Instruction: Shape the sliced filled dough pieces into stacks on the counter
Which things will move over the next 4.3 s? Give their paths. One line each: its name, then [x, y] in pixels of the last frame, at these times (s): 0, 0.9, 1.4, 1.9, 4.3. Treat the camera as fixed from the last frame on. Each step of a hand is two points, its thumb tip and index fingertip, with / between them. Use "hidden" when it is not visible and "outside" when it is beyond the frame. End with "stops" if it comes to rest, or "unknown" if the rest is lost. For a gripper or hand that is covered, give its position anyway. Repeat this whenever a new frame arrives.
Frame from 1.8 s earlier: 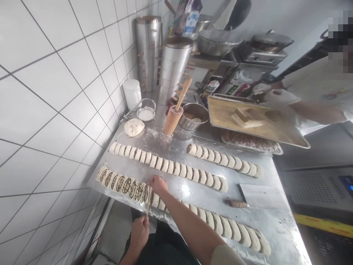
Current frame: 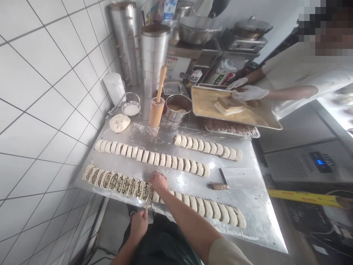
thin wooden chopstick: [148, 194] [157, 197] [165, 202] [169, 201] [191, 213]
left hand: [146, 210]/[148, 221] [155, 211]/[156, 224] [164, 216]/[166, 231] [168, 217]/[168, 230] [195, 232]/[195, 244]
right hand: [150, 180]/[152, 179] [158, 182]/[159, 181] [165, 186]/[167, 187] [171, 186]/[171, 187] [192, 195]/[195, 196]

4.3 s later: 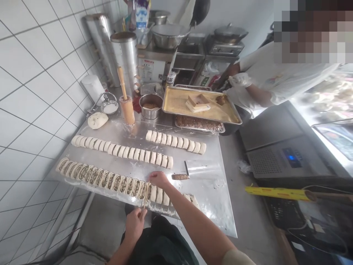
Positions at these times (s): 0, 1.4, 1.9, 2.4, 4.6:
thin wooden chopstick: [146, 194] [160, 197] [168, 203] [166, 200] [190, 209]
left hand: [146, 209]/[145, 219] [159, 213]/[161, 222] [169, 219]/[168, 231] [169, 215]/[169, 227] [191, 228]/[190, 235]
right hand: [150, 179]/[153, 180] [160, 184]/[162, 182] [168, 186]/[171, 188] [166, 185]/[168, 185] [189, 193]/[193, 194]

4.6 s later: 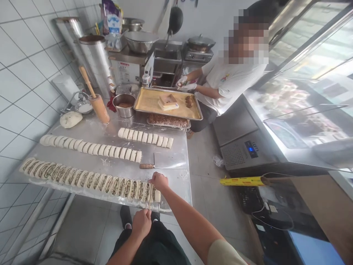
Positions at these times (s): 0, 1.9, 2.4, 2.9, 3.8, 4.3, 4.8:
thin wooden chopstick: [150, 195] hidden hidden [29, 142] [50, 133] [53, 134] [53, 133]

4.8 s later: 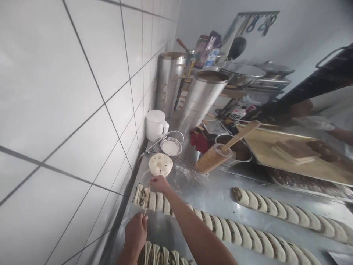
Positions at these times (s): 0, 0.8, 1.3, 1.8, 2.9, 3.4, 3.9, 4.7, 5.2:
thin wooden chopstick: [147, 200] [157, 205] [160, 205] [167, 210] [176, 213] [184, 217] [194, 222] [204, 231] [205, 231]
left hand: [145, 217]/[145, 221] [155, 223]/[155, 228] [159, 222]/[159, 226] [168, 228]/[168, 234] [176, 232]/[174, 235] [186, 237]/[186, 244] [196, 244]/[195, 250] [207, 251]/[206, 258] [209, 253]/[207, 256]

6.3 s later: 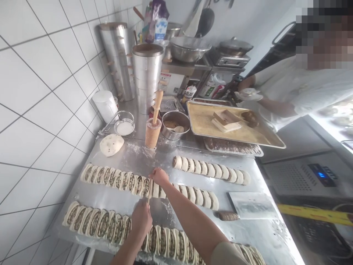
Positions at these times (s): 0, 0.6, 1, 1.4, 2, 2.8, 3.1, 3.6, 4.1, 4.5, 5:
thin wooden chopstick: [150, 189] [156, 193] [156, 193] [164, 193] [171, 192] [180, 198] [178, 195] [188, 200] [189, 201] [194, 200] [196, 205]
left hand: [147, 206]/[148, 209] [155, 207]/[156, 213] [155, 207]/[155, 209] [164, 209]/[164, 214] [170, 210]/[169, 214] [180, 213]/[179, 217] [181, 211]/[179, 212] [190, 215]/[189, 221] [193, 216]/[191, 220] [198, 217]/[196, 222] [200, 220]/[198, 223]
right hand: [150, 176]/[153, 174] [157, 177]/[160, 178] [156, 175]/[159, 176] [163, 179]/[166, 179] [170, 177]/[172, 179] [178, 179]/[181, 181] [175, 180]/[178, 180] [185, 181]/[189, 184] [187, 181]/[189, 183] [192, 184]/[195, 185] [194, 181]/[196, 183]

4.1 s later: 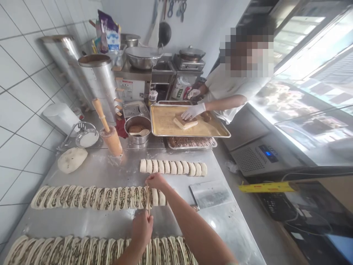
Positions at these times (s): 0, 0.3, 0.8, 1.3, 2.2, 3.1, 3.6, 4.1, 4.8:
thin wooden chopstick: [148, 199] [155, 196] [155, 201] [164, 198] [171, 199] [178, 200] [180, 199] [147, 165] [146, 165]
left hand: [151, 213]/[150, 218] [157, 213]/[156, 218] [158, 215]/[157, 219] [165, 216]/[166, 219] [175, 218]/[175, 221] [182, 218]/[182, 221] [181, 216]/[181, 220] [146, 177]/[147, 179] [146, 175]/[145, 176]
right hand: [148, 179]/[150, 181] [153, 181]/[157, 182] [153, 178]/[156, 180] [160, 182]/[164, 183] unknown

